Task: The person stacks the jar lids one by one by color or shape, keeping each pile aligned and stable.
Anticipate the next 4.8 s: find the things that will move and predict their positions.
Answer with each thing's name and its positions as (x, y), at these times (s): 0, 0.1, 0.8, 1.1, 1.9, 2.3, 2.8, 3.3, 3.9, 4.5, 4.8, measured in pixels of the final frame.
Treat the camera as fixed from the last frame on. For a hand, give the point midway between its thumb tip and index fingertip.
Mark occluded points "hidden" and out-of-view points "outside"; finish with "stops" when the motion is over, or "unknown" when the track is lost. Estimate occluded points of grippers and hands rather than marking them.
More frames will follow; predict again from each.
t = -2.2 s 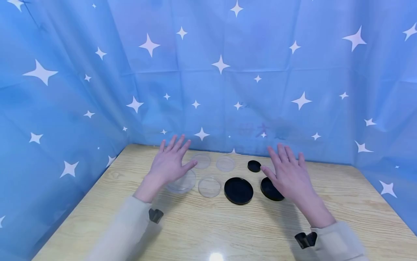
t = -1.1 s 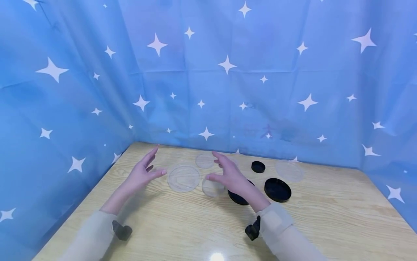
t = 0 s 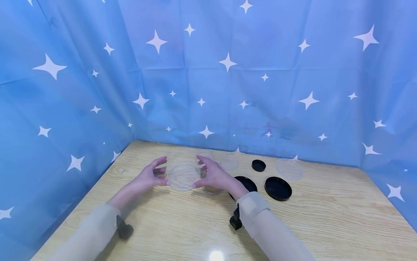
large clear plastic lid: (184, 176) (184, 176) (184, 176) (184, 176) (183, 177) (183, 177) (183, 177) (183, 175) (192, 172) (208, 191) (214, 203)
left hand: (172, 170) (173, 170) (174, 172) (175, 174) (175, 176) (175, 177) (175, 177) (175, 173) (182, 173) (196, 190) (201, 202)
right hand: (199, 170) (199, 171) (201, 175) (200, 177) (199, 178) (199, 178) (199, 178) (200, 175) (209, 175) (225, 195) (233, 206)

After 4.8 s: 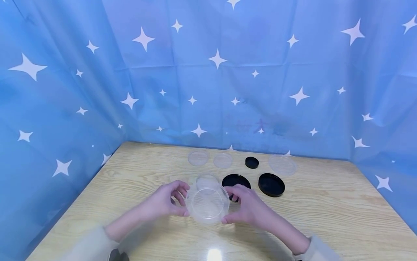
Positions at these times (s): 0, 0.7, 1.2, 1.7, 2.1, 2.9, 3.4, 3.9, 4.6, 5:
large clear plastic lid: (207, 202) (212, 224) (214, 226) (213, 226) (213, 227) (213, 227) (215, 229) stops
left hand: (194, 202) (198, 222) (200, 224) (200, 224) (199, 225) (199, 224) (199, 215) (206, 192) (237, 164) (255, 159)
right hand: (227, 204) (233, 225) (234, 230) (239, 234) (239, 234) (236, 227) (238, 210) (242, 189) (260, 164) (280, 161)

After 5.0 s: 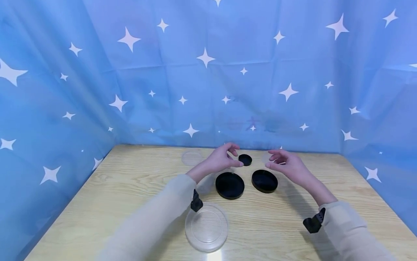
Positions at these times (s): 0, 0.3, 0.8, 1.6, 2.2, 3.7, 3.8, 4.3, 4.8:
left hand: (247, 156) (255, 151) (262, 148) (265, 151) (268, 152) (277, 159) stops
right hand: (272, 158) (282, 154) (294, 150) (292, 159) (291, 161) stops

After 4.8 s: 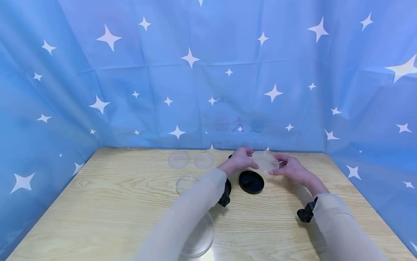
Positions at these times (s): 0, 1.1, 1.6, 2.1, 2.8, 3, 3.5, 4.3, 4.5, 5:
medium clear plastic lid: (265, 162) (221, 161) (199, 175) (192, 201) (187, 222) (187, 223) stops
left hand: (262, 160) (217, 160) (192, 177) (187, 201) (180, 221) (180, 222) (181, 226) (180, 217) (180, 216) (178, 207)
right hand: (277, 164) (236, 162) (214, 177) (207, 201) (202, 221) (201, 222) (201, 225) (196, 220) (194, 217) (196, 209)

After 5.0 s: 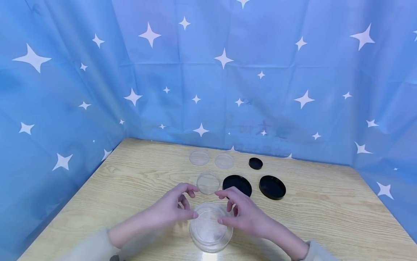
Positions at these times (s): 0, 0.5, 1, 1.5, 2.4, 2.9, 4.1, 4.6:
left hand: (203, 203) (195, 183) (196, 170) (196, 161) (191, 154) (190, 153) (192, 159) (195, 160)
right hand: (221, 207) (222, 193) (222, 179) (223, 164) (207, 151) (207, 150) (208, 157) (208, 159)

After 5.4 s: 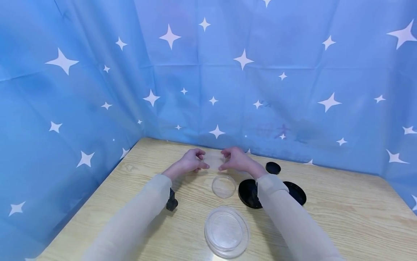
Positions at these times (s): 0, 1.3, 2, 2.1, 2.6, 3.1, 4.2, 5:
small clear plastic lid: (214, 160) (220, 179) (225, 205) (225, 208) (223, 221) (224, 224) stops
left hand: (212, 160) (214, 180) (219, 204) (219, 208) (219, 222) (218, 226) (217, 227) (217, 222)
right hand: (225, 160) (233, 181) (239, 205) (239, 209) (238, 221) (238, 224) (236, 226) (237, 218)

